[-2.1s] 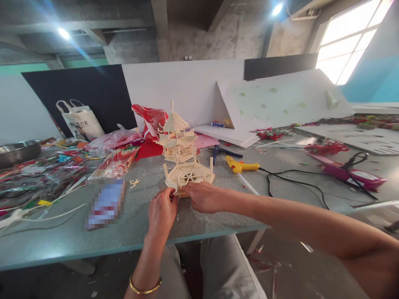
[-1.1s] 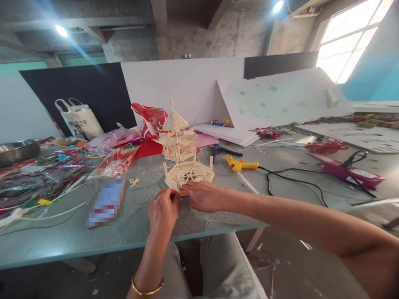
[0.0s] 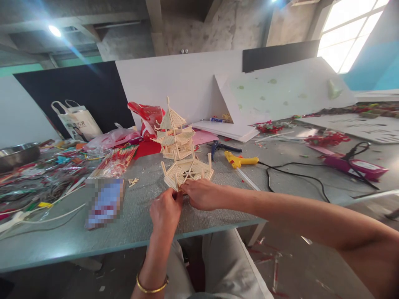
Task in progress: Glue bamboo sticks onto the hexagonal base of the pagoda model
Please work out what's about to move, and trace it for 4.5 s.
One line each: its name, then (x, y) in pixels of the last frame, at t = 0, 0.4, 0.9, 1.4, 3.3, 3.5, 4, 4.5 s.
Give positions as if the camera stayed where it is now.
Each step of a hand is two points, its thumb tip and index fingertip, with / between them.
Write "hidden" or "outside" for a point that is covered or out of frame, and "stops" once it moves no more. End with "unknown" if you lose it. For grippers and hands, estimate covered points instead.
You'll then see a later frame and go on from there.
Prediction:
left hand: (181, 192)/(177, 200) (178, 191)/(176, 198) (176, 193)/(175, 198) (179, 194)/(174, 193) (162, 206)/(164, 206) (163, 211)/(164, 213) (148, 188)/(149, 188) (169, 200)/(170, 193)

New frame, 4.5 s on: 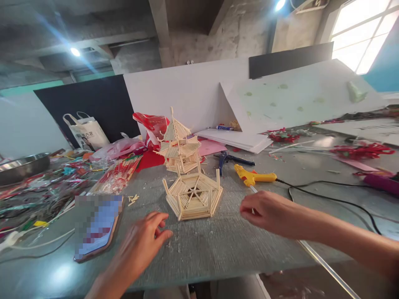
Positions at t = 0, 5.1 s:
left hand: (169, 229)/(170, 218) (125, 204)/(127, 208)

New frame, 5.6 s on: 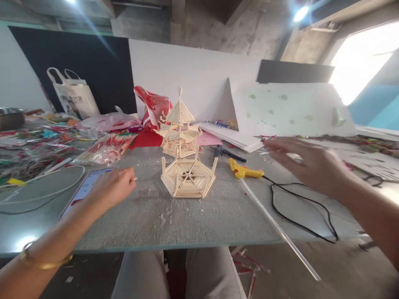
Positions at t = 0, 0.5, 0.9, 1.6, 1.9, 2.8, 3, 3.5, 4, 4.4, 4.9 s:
short bamboo stick: (135, 179) (175, 216) (167, 218) (175, 208) (187, 200) hidden hidden (190, 202) (190, 202) (190, 199) (189, 198)
left hand: (131, 181)/(131, 185) (168, 223)/(173, 222) (162, 225)/(164, 222) (170, 214)/(173, 212) (182, 205)/(185, 205) (185, 202)/(188, 200) (186, 202)/(189, 201) (190, 202)/(191, 203) stops
right hand: (274, 154)/(264, 145) (245, 171)/(241, 167) (213, 198)/(207, 192) (197, 198)/(198, 199) (199, 197)/(198, 200) (200, 200)/(199, 203) (201, 201)/(199, 204) (205, 198)/(198, 197) (205, 196)/(200, 199) (201, 198)/(198, 200) (197, 200)/(198, 200)

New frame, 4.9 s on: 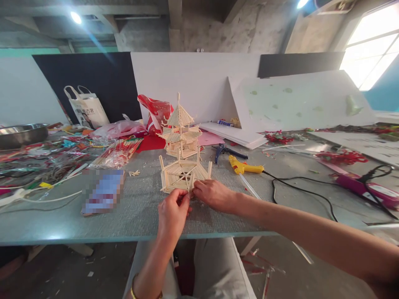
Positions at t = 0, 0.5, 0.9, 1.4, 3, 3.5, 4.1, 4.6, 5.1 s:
yellow hot glue gun: (243, 167) (243, 167) (243, 167) (243, 167) (239, 166) (243, 157) (256, 150) (248, 184) (245, 187)
right hand: (196, 196)/(198, 196) (197, 196)/(197, 196) (198, 196)/(196, 196) (199, 196)/(197, 196) (247, 171)/(241, 167) (250, 164)/(244, 155) (248, 159)/(246, 162) (251, 204)/(238, 197) (243, 206)/(238, 200)

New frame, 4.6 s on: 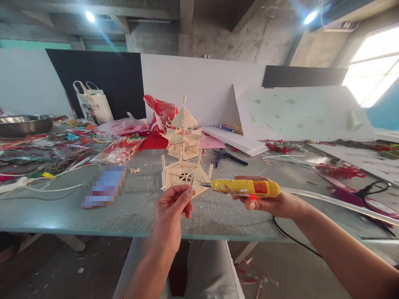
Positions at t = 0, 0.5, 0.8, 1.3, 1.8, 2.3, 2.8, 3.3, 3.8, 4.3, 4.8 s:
yellow hot glue gun: (248, 188) (245, 190) (243, 191) (242, 191) (239, 193) (254, 185) (256, 168) (254, 163) (259, 170) stops
short bamboo stick: (193, 190) (193, 190) (193, 192) (193, 192) (193, 191) (177, 189) (181, 193) (186, 195) stops
left hand: (192, 191)/(190, 189) (191, 193)/(190, 192) (191, 193)/(189, 191) (190, 194)/(188, 193) (189, 194)/(188, 193) (173, 195)/(173, 191) (179, 198)/(176, 194) (186, 197)/(182, 196) (185, 199)/(184, 202) stops
right hand: (249, 206)/(237, 200) (241, 208)/(237, 203) (239, 208)/(238, 203) (237, 208)/(240, 205) (234, 209)/(240, 205) (257, 189)/(260, 190) (254, 173)/(256, 170) (246, 167)/(244, 163) (204, 192)/(196, 188) (201, 195)/(193, 193) (200, 195)/(193, 196)

